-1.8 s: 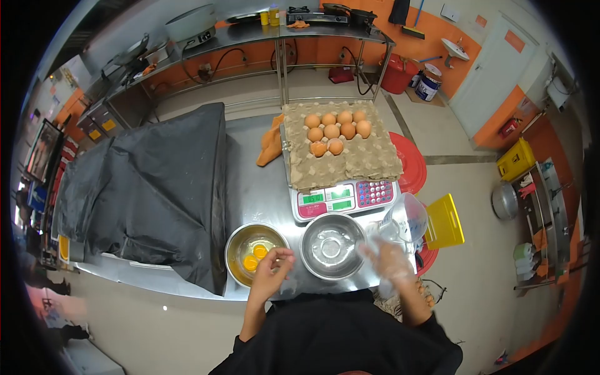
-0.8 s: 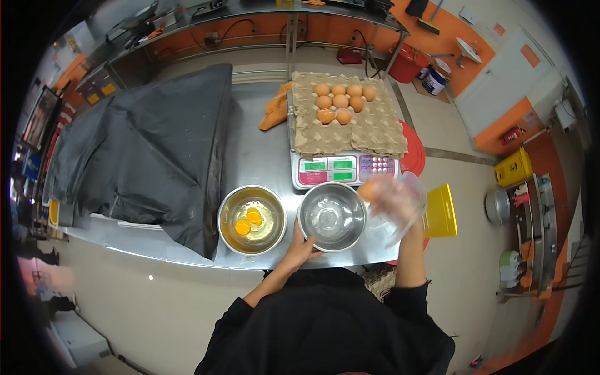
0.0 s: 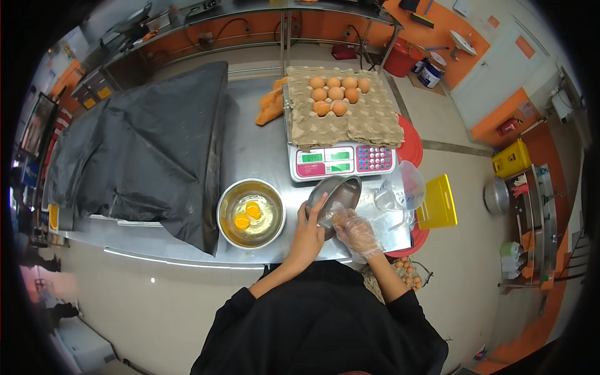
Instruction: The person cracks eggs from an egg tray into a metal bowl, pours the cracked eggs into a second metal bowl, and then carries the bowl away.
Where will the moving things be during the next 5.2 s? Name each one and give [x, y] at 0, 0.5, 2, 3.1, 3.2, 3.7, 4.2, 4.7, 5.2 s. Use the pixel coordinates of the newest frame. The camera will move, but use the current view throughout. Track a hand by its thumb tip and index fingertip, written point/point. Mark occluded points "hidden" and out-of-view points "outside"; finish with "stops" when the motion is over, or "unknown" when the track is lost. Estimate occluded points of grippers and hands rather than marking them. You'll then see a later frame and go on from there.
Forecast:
brown egg: [341, 221] [341, 214] [336, 215] [337, 198] [338, 197] [339, 200] [336, 202] [345, 193] [361, 101]
left hand: [316, 227]/[321, 195] [316, 226]/[319, 194] [311, 217]/[307, 184] [301, 202]/[296, 192] [300, 202]/[295, 193] [292, 201]/[287, 191] [264, 209]/[258, 201] [234, 242]/[228, 238] [233, 239]/[226, 234]
right hand: [336, 225]/[337, 205] [333, 221]/[330, 206] [337, 220]/[330, 208] [333, 200]/[333, 196] [333, 199]/[333, 196] [335, 203]/[334, 197] [338, 193]/[333, 194] [341, 192]/[334, 189] [362, 96]/[366, 93]

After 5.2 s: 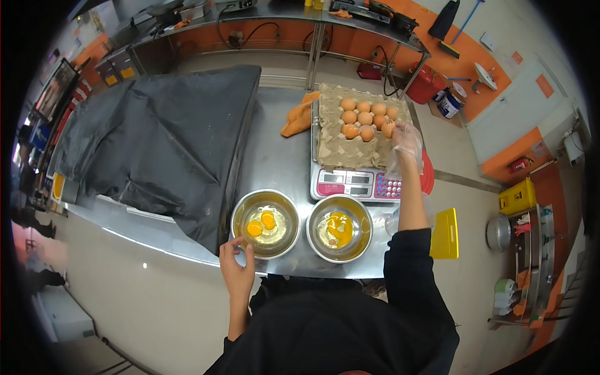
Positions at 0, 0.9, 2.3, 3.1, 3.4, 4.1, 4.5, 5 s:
steel bowl, initially empty: [339, 228] [339, 229] [260, 207] [257, 217] [234, 208] [346, 223] [347, 225] [352, 228]
brown egg: [380, 121] [380, 121] [380, 121] [380, 121] [380, 121] [389, 116] [396, 112] [356, 239]
left hand: [248, 247]/[241, 241] [325, 249]/[312, 235] [239, 236]/[229, 216] [238, 248]/[219, 236] [226, 243]/[197, 230] [327, 240]/[314, 222] [329, 240]/[317, 221] [326, 239]/[329, 208]
right hand: [390, 125]/[393, 123] [333, 241]/[335, 236] [345, 197]/[345, 196] [382, 167]/[379, 168] [396, 130]/[401, 134] [375, 121]/[383, 116] [396, 112]/[396, 104] [353, 245]/[353, 230]

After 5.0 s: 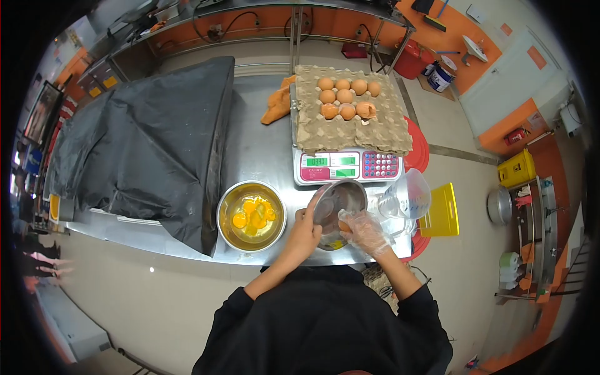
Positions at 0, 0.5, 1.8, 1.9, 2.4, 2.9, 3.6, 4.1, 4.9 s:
steel bowl, initially empty: [338, 214] [338, 213] [331, 211] [331, 211] [331, 210] [329, 210] [330, 211] [329, 211] [229, 207]
brown egg: [346, 224] [343, 224] [346, 202] [348, 203] [350, 190] [385, 111] stops
left hand: [313, 227]/[313, 194] [316, 228]/[317, 194] [309, 225]/[299, 198] [308, 225]/[299, 197] [308, 226]/[298, 196] [307, 227]/[296, 199] [308, 227]/[298, 197] [306, 228]/[297, 198] [214, 242]/[189, 210]
right hand: [343, 230]/[342, 214] [337, 226]/[338, 213] [336, 204]/[342, 200] [341, 199]/[344, 200] [353, 189]/[347, 177] [381, 109]/[395, 105] [328, 212]/[330, 206] [346, 203]/[350, 200] [363, 82]/[369, 81]

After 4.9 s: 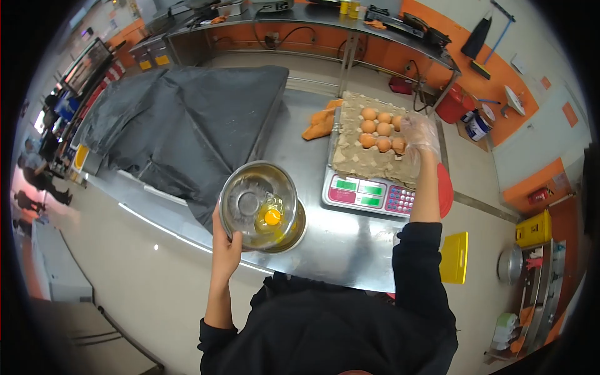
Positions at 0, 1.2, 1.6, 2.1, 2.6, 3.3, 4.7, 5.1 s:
steel bowl, initially empty: [258, 205] [236, 199] [262, 195] [349, 234] [348, 235] [353, 237] stops
brown egg: [384, 129] [407, 149] [408, 213] [355, 245] [351, 241] [358, 235] [358, 230] [360, 231]
left hand: [235, 232]/[221, 198] [232, 232]/[206, 212] [256, 229]/[226, 206] [322, 250]/[324, 217] [324, 252]/[326, 219] [350, 240]/[348, 218] [356, 238]/[361, 221] [353, 236]/[361, 219]
right hand: [403, 119]/[408, 120] [419, 150]/[408, 135] [423, 216]/[407, 200] [353, 248]/[355, 227] [349, 245]/[350, 234] [359, 238]/[357, 227] [356, 238]/[358, 221] [363, 237]/[364, 219]

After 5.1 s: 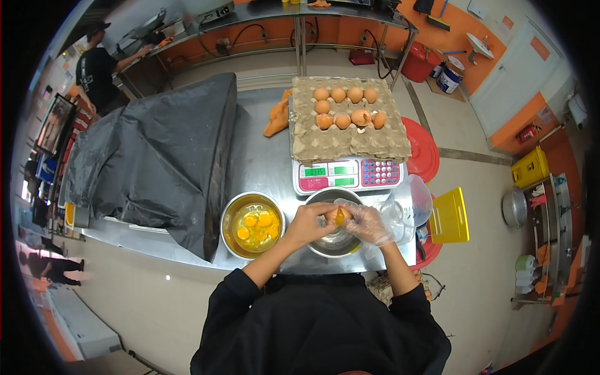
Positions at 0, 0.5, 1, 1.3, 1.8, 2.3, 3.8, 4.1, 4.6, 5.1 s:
steel bowl, initially empty: [334, 222] [334, 222] [334, 222] [334, 222] [334, 222] [334, 222] [223, 208] [237, 222] [207, 211] [202, 218]
brown egg: [338, 216] [351, 206] [341, 219] [353, 219] [343, 198] [362, 92] [356, 104] stops
brown egg: [321, 94] [321, 94] [321, 94] [321, 94] [321, 94] [321, 94] [321, 94] [321, 94] [315, 110] [308, 132]
left hand: [331, 223]/[335, 204] [324, 218]/[336, 205] [318, 229]/[327, 216] [319, 219]/[322, 204] [335, 198]/[337, 185] [309, 222]/[299, 203] [216, 244]/[201, 221] [225, 246]/[220, 241] [213, 245]/[191, 238] [218, 251]/[196, 239]
right hand: [343, 221]/[340, 203] [356, 216]/[353, 201] [347, 226]/[349, 220] [353, 222]/[352, 210] [349, 204]/[348, 189] [364, 89]/[367, 85] [357, 84]/[355, 76] [318, 84]/[322, 79] [314, 93]/[318, 92] [315, 87]/[319, 83]

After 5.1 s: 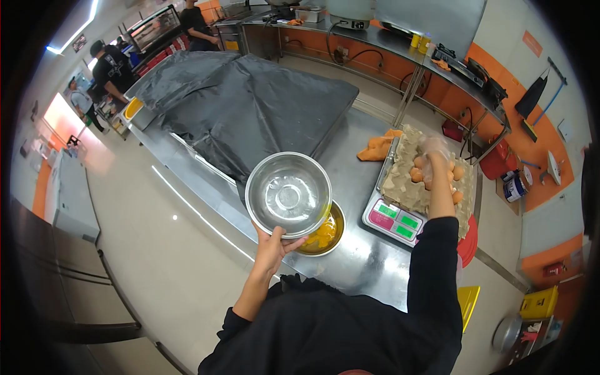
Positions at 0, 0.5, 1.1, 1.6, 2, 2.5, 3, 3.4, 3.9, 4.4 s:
steel bowl, initially empty: [288, 194] [304, 199] [381, 247] [381, 253] [384, 262] stops
brown egg: [408, 178] [394, 199] [379, 255] [387, 257] [388, 265] [387, 260] stops
left hand: [283, 229]/[265, 207] [294, 229]/[274, 200] [352, 257]/[366, 220] [357, 259]/[365, 227] [369, 256]/[373, 237] [385, 264]/[390, 251] [385, 262]/[388, 251] [381, 260]/[386, 252] stops
right hand: [422, 143]/[425, 141] [399, 204]/[395, 187] [379, 256]/[382, 245] [385, 256]/[390, 247] [393, 259]/[388, 257] [388, 265]/[389, 250] [387, 263]/[391, 251] [389, 264]/[391, 251] [396, 266]/[395, 249] [398, 268]/[395, 254]

